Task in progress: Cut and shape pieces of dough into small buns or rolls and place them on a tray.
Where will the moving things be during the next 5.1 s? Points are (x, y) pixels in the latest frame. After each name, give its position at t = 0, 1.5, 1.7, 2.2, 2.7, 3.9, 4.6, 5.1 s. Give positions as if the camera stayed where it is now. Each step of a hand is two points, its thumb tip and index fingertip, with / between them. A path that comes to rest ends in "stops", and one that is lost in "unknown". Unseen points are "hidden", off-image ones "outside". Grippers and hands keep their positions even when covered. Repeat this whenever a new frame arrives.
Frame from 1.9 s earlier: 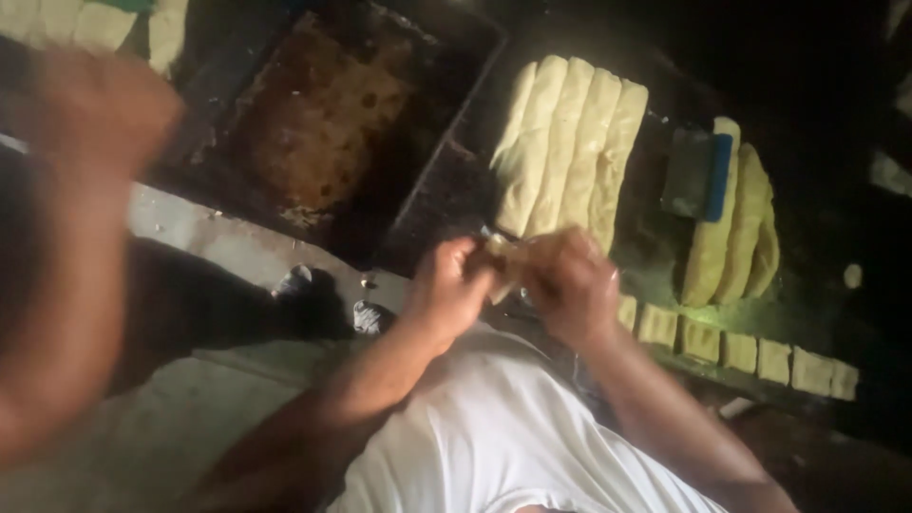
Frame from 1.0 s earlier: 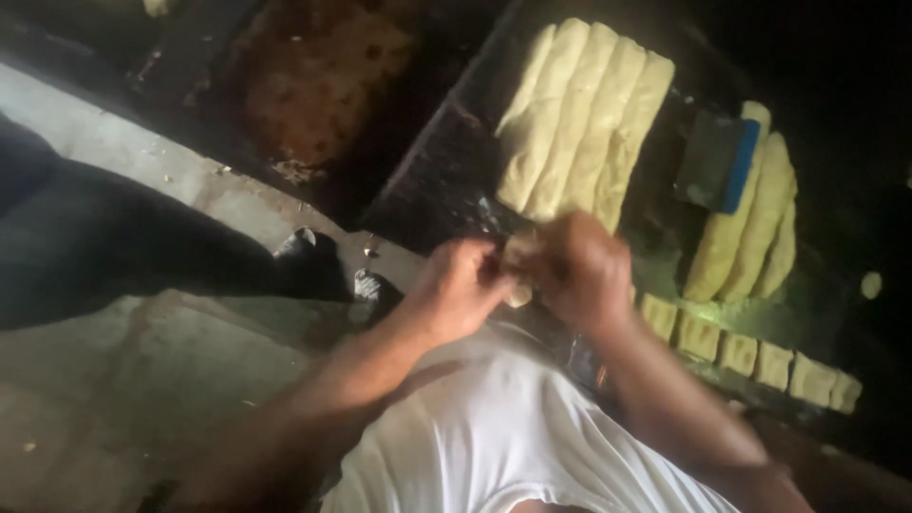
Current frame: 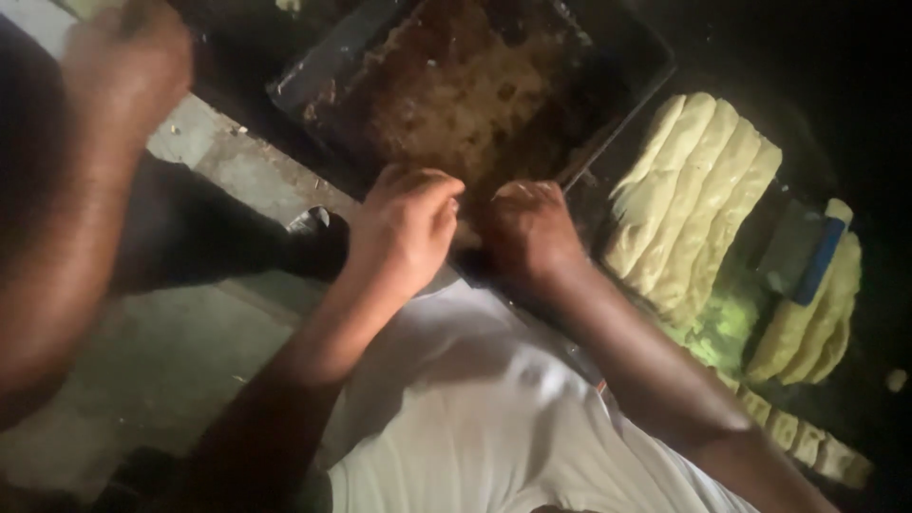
cut dough square: (725, 383) (725, 383) (706, 348) (650, 285) (552, 149) (688, 290) (640, 302) (560, 259)
thin dough strip: (651, 143) (651, 143) (651, 143) (651, 143) (672, 96) (636, 119) stops
left hand: (450, 207)/(456, 187) (467, 227)/(475, 208) (473, 227)/(479, 213) (612, 285)/(611, 253) (529, 191)/(522, 139) (652, 278)/(653, 276) (589, 287)/(583, 283) (539, 273)/(533, 258)
right hand: (483, 242)/(494, 228) (705, 354)/(718, 333) (702, 355)/(714, 342) (654, 312)/(652, 301) (624, 169)/(628, 163) (659, 286)/(662, 275) (676, 316)/(685, 310) (578, 271)/(589, 224)

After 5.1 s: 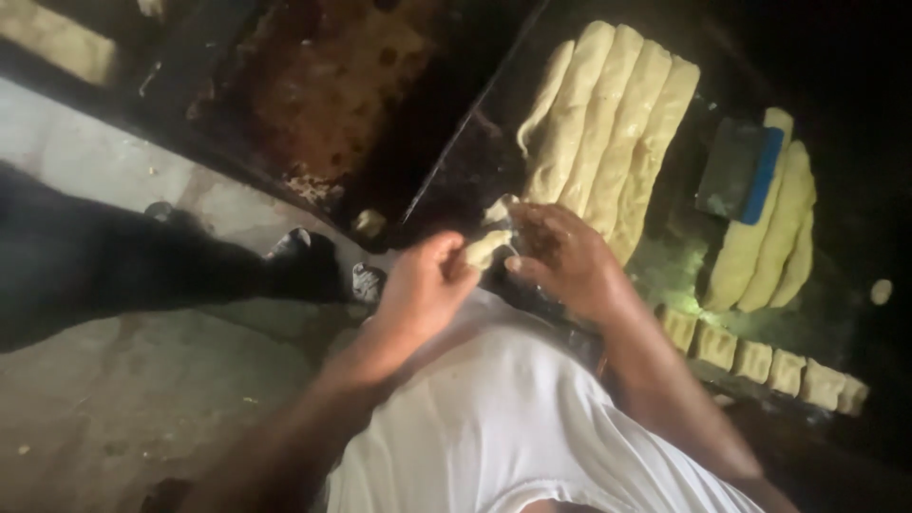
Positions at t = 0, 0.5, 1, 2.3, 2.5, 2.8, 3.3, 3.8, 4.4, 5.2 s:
cut dough square: (486, 248) (498, 243) (465, 224) (514, 215) (500, 216) (465, 210) (405, 200) stops
cut dough square: (677, 328) (677, 328) (677, 328) (677, 328) (677, 328) (677, 328) (677, 328) (677, 328) (689, 331) (427, 177)
thin dough strip: (546, 94) (546, 94) (546, 94) (546, 94) (546, 94) (546, 94) (546, 94) (546, 94) (546, 94) (579, 76)
left hand: (472, 264)/(466, 249) (494, 247)/(505, 236) (463, 226)/(465, 206) (522, 220)/(524, 206) (494, 217)/(501, 198) (450, 225)/(435, 174) (379, 187)/(383, 178) (408, 201)/(424, 194) (524, 229)/(535, 180) (424, 194)/(405, 145)
right hand: (512, 256)/(518, 208) (501, 285)/(510, 260) (510, 239)/(510, 217) (526, 252)/(537, 221) (529, 250)/(521, 237) (481, 228)/(465, 205) (444, 171)/(432, 158) (664, 243)/(660, 237) (693, 344)/(712, 330) (552, 150)/(544, 131)

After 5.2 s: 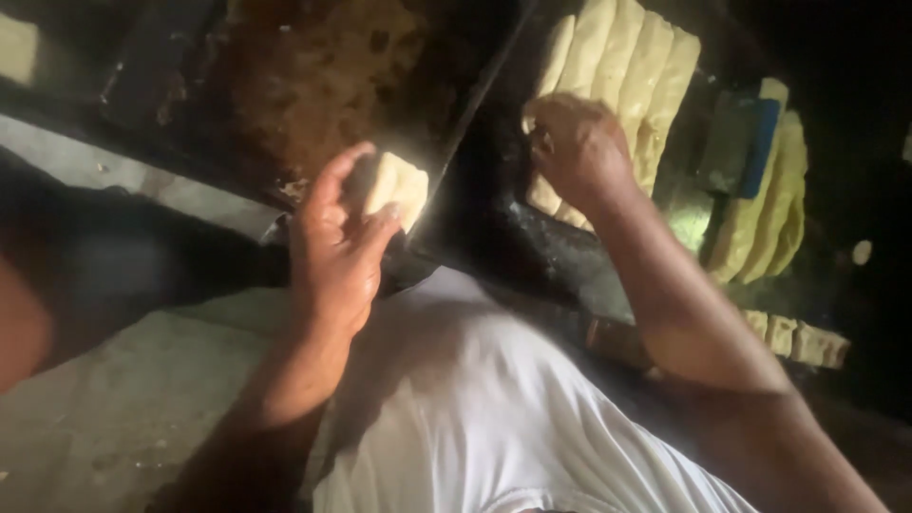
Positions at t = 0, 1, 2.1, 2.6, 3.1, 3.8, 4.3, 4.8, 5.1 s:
cut dough square: (396, 191) (552, 239) (456, 260) (371, 176) hidden hidden (373, 167) stops
cut dough square: (708, 332) (708, 332) (708, 332) (708, 332) (708, 332) (704, 339) (485, 258) (357, 168) (416, 179)
thin dough strip: (554, 60) (532, 79) (532, 79) (532, 79) (532, 79) (532, 79) (532, 79) (490, 169) (442, 231)
left hand: (395, 207)/(370, 155) (533, 230)/(552, 224) (450, 247)/(457, 235) (345, 165)/(341, 144) (403, 180)/(410, 175) (494, 213)/(499, 172) (479, 256)/(482, 245) (366, 183)/(360, 157) (422, 194)/(425, 167)
right hand: (531, 141)/(521, 121) (546, 268)/(561, 234) (465, 235)/(456, 220) (404, 160)/(396, 151) (574, 233)/(564, 213) (712, 359)/(727, 343) (522, 157)/(528, 139) (486, 226)/(472, 217) (485, 236)/(488, 228)

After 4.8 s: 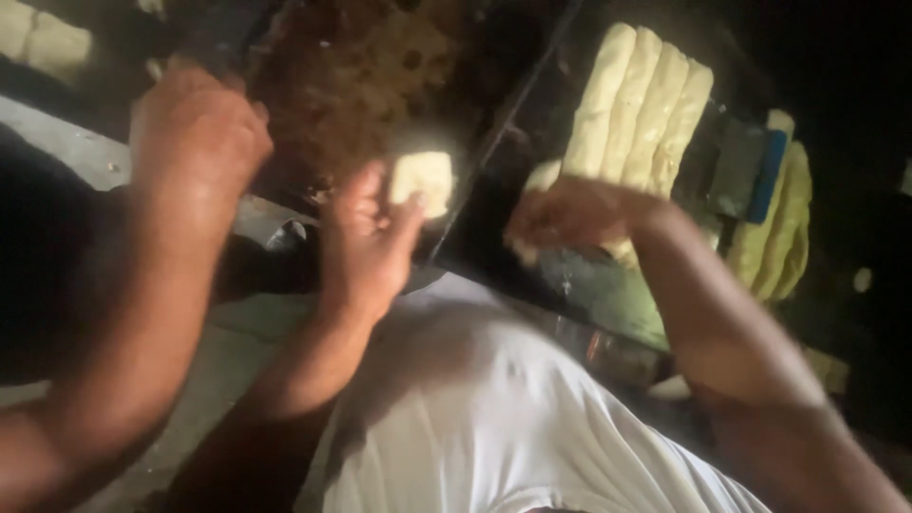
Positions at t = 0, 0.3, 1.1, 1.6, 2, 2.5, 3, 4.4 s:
cut dough square: (422, 182) (479, 195) (509, 223) (574, 272) (596, 264) (570, 265) (522, 212) (431, 155)
thin dough strip: (540, 185) (499, 246) (525, 258) (509, 250) stops
left hand: (427, 197)/(423, 171) (482, 209)/(485, 184) (513, 235)/(513, 221) (577, 273)/(584, 266) (598, 263)/(589, 253) (571, 261)/(571, 243) (527, 216)/(535, 197) (386, 174)/(385, 134)
right hand: (530, 240)/(514, 230) (530, 250)/(534, 242) (596, 323)/(583, 309) (594, 265)/(603, 253) (611, 261)/(601, 239) (592, 252)/(592, 241) (550, 283)/(548, 282) (455, 152)/(451, 137)

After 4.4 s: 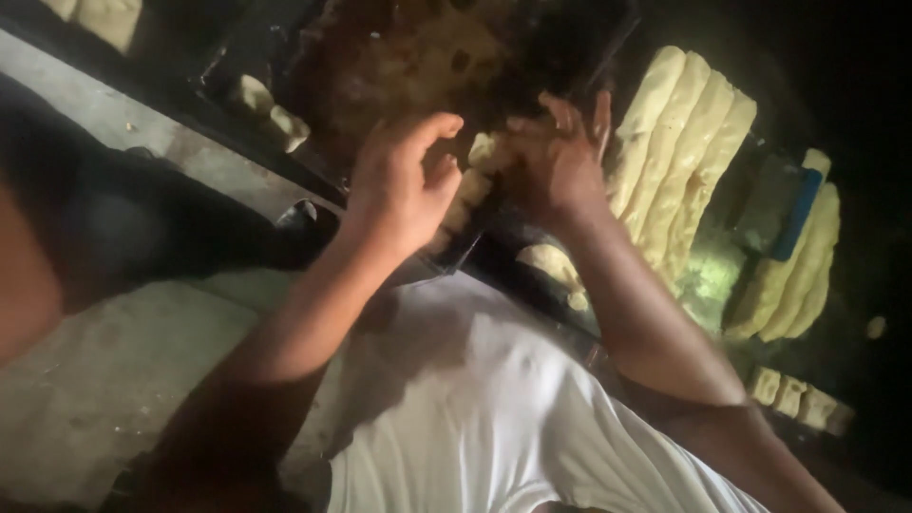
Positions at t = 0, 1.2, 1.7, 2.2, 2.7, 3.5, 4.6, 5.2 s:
cut dough square: (486, 151) hidden hidden (505, 151) stops
cut dough square: (765, 386) (765, 386) (808, 402) (585, 258) (573, 234) (647, 298) (640, 273) (566, 185)
thin dough strip: (550, 265) (550, 265) (550, 265) (602, 283) (588, 287) (554, 251) stops
left hand: (450, 162)/(455, 123) (487, 144)/(496, 128) (615, 184)/(628, 159) (594, 264)/(593, 251) (570, 244)/(570, 228) (646, 294)/(649, 291) (637, 285)/(652, 262) (545, 214)/(538, 150)
right hand: (513, 149)/(511, 134) (745, 339)/(742, 329) (820, 414)/(833, 405) (618, 310)/(628, 279) (624, 325)/(610, 318) (667, 287)/(676, 278) (647, 305)/(668, 292) (566, 208)/(568, 190)

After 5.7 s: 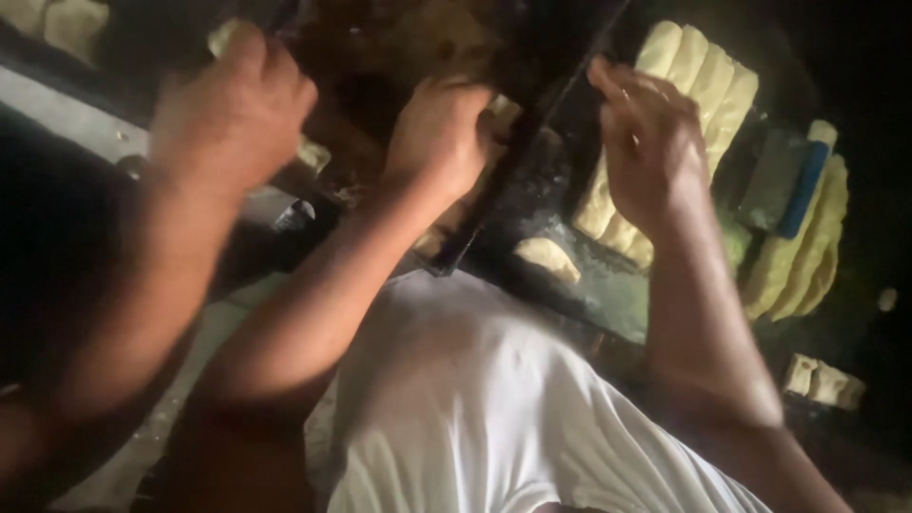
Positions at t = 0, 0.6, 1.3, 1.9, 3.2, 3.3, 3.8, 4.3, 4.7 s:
cut dough square: (801, 375) (801, 375) (736, 367) (534, 212) (645, 287) (659, 291) (643, 281) (567, 239) (511, 97)
thin dough strip: (547, 258) (547, 258) (547, 258) (554, 253) (526, 253) stops
left hand: (473, 123)/(484, 101) (497, 110)/(513, 101) (670, 306)/(680, 268) (549, 232)/(540, 236) (670, 280)/(669, 278) (683, 288)/(676, 282) (647, 301)/(656, 280) (567, 247)/(569, 233) (478, 179)/(457, 109)
right hand: (602, 114)/(587, 83) (704, 329)/(699, 305) (762, 380)/(778, 350) (575, 275)/(584, 253) (649, 310)/(668, 293) (667, 302)/(679, 291) (662, 275)/(670, 256) (581, 248)/(588, 230) (524, 97)/(527, 90)

